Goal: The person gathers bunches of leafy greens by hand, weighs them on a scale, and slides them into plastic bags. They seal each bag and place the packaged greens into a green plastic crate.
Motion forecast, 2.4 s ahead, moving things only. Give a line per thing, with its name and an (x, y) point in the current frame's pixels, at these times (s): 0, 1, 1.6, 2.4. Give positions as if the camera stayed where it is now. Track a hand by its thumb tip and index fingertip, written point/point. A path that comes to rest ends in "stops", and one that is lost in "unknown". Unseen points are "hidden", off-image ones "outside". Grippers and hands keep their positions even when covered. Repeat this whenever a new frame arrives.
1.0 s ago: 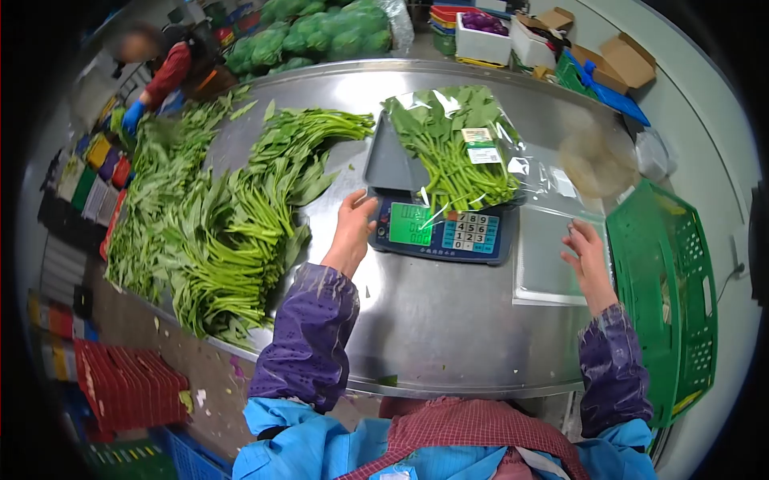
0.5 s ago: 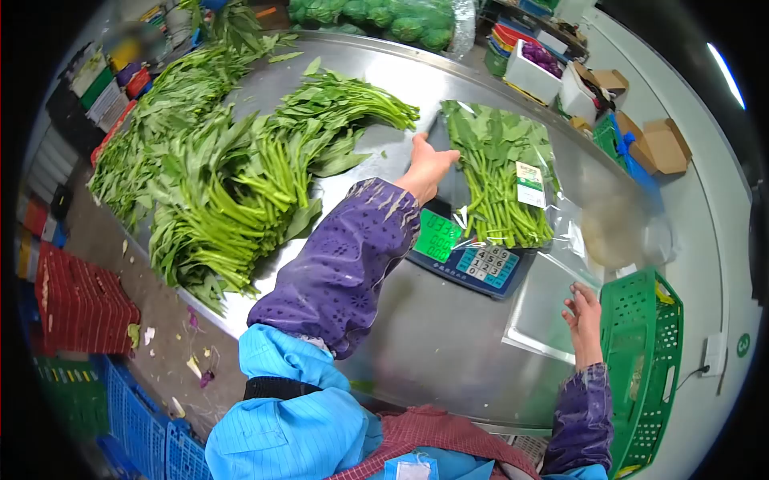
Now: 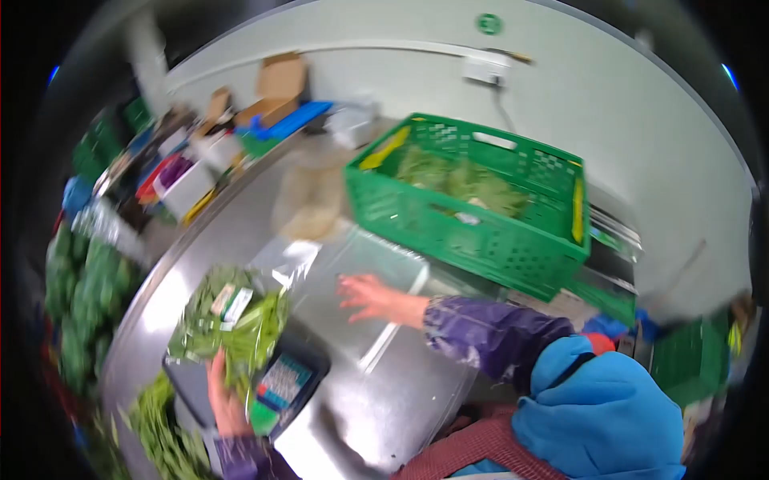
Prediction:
clear labeled bag of leafy greens: (231, 322) (540, 223) hidden hidden
translucent tan sheet: (310, 202) (310, 202) (301, 202) (352, 412)
left hand: (225, 362)/(220, 340) (376, 336)/(369, 327) (364, 438)/(359, 433) outside
right hand: (343, 280)/(339, 284) (555, 234)/(549, 233) (324, 224)/(319, 224) (401, 410)/(363, 408)

